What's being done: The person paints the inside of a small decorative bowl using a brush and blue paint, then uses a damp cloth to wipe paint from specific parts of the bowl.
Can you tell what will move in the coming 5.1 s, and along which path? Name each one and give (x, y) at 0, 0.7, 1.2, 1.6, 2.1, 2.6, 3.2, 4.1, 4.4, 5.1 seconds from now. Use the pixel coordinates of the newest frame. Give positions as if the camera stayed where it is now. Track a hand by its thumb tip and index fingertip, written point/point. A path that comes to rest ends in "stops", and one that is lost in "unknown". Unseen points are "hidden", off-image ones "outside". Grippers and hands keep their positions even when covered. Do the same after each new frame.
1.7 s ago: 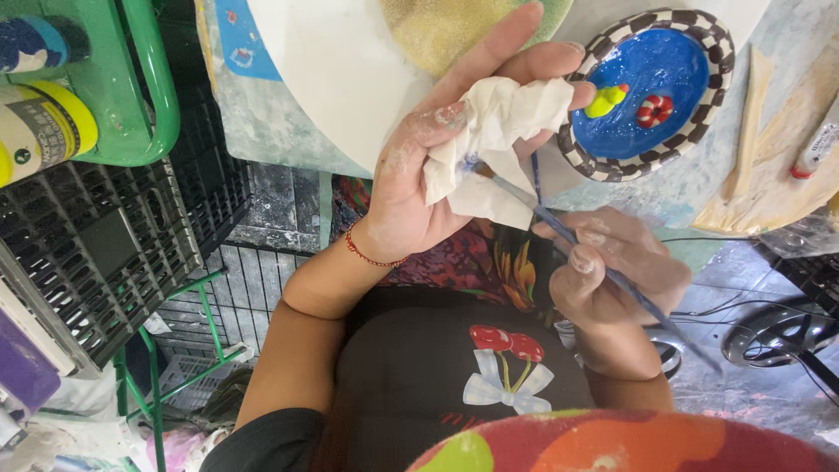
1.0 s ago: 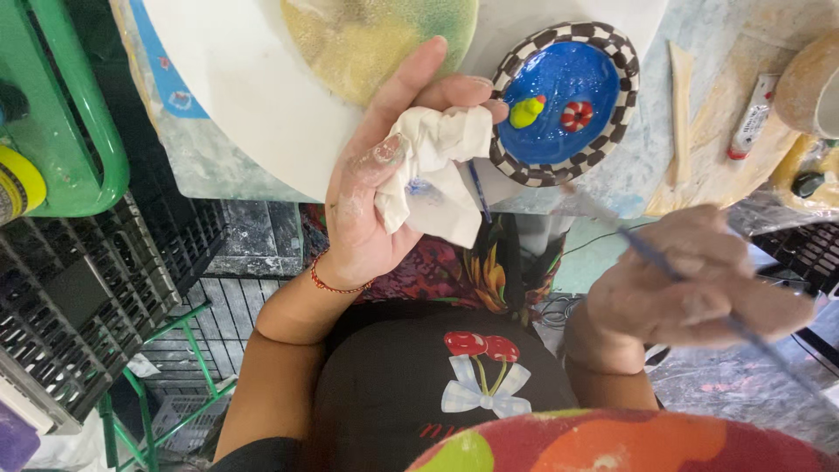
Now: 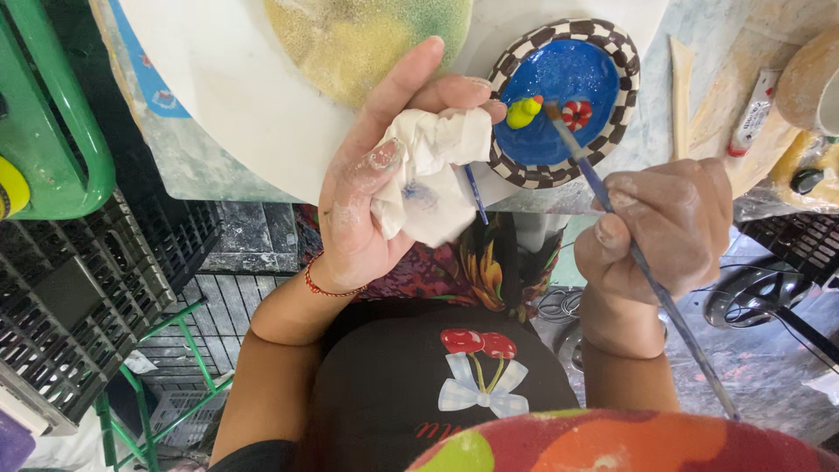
blue-handled flat paintbrush: (638, 260) (719, 193) (633, 257) (586, 267) (706, 258) (720, 219) (693, 253) (682, 272) (717, 210) (617, 256)
crumpled white cloth: (427, 170) (429, 170) (437, 163) (437, 169) (438, 175) (440, 174) (439, 173) (442, 170) (441, 173) (453, 184)
left hand: (385, 151)/(429, 61) (387, 151)/(427, 61) (399, 143)/(441, 74) (399, 147)/(452, 80) (401, 152)/(449, 70) (398, 160)/(448, 75) (402, 156)/(450, 75) (404, 157)/(450, 78) (407, 156)/(447, 81) (422, 155)/(475, 109)
right hand: (599, 215)/(619, 204) (718, 186)/(727, 170) (628, 248)/(662, 227) (562, 245)/(594, 227) (713, 265)/(732, 244) (683, 190)/(717, 170) (624, 199)/(673, 175) (630, 227)/(669, 195) (735, 219)/(747, 186) (604, 252)/(629, 224)

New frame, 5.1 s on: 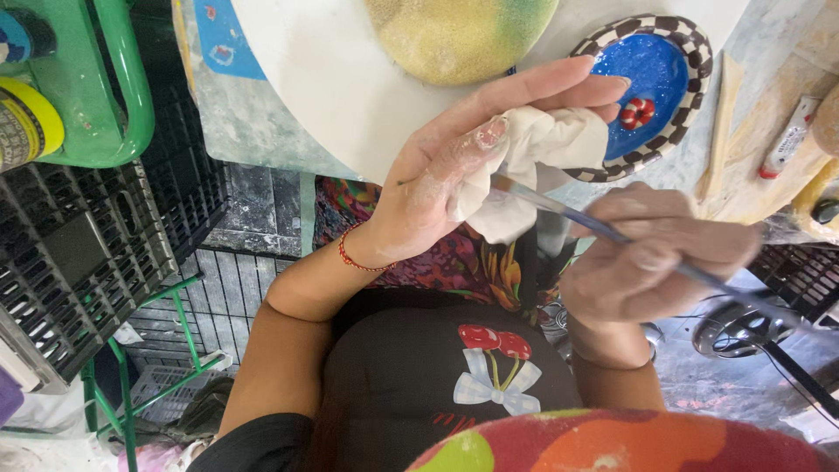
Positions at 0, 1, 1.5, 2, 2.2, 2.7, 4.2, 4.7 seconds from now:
blue-handled flat paintbrush: (662, 257) (738, 302) (827, 139) (824, 134) (822, 147) (807, 205) (757, 215) (691, 258)
left hand: (496, 130)/(549, 91) (490, 129)/(541, 67) (493, 141)/(547, 71) (489, 140)/(544, 72) (492, 140)/(543, 71) (493, 134)/(545, 71) (499, 134)/(553, 82) (499, 123)/(567, 85)
right hand: (652, 251)/(676, 227) (772, 306)/outside outside/(834, 125) outside/(834, 117) outside/(830, 128) (774, 192)/(793, 163) outside/(793, 194) (714, 254)/(695, 228)

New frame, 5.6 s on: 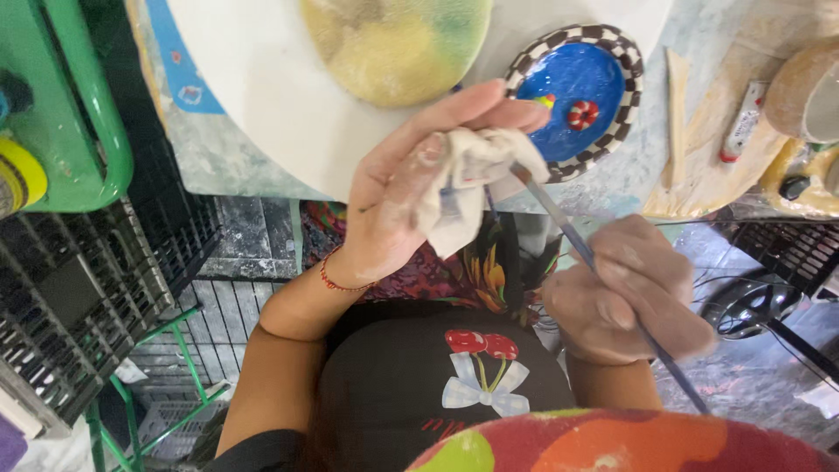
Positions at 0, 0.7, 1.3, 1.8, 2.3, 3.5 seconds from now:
blue-handled flat paintbrush: (610, 286) (694, 228) (633, 217) (643, 237) (706, 260) (724, 206)
crumpled white cloth: (472, 180) (456, 174) (458, 173) (457, 171) (462, 170) (466, 169)
left hand: (433, 147)/(488, 99) (407, 153)/(445, 92) (411, 150)/(450, 90) (412, 150)/(449, 91) (415, 152)/(452, 103) (421, 149)/(453, 101)
right hand: (627, 294)/(650, 270) (655, 202)/(677, 167) (592, 200)/(636, 173) (598, 211)/(643, 184) (623, 215)/(668, 176) (755, 201)/(764, 171)

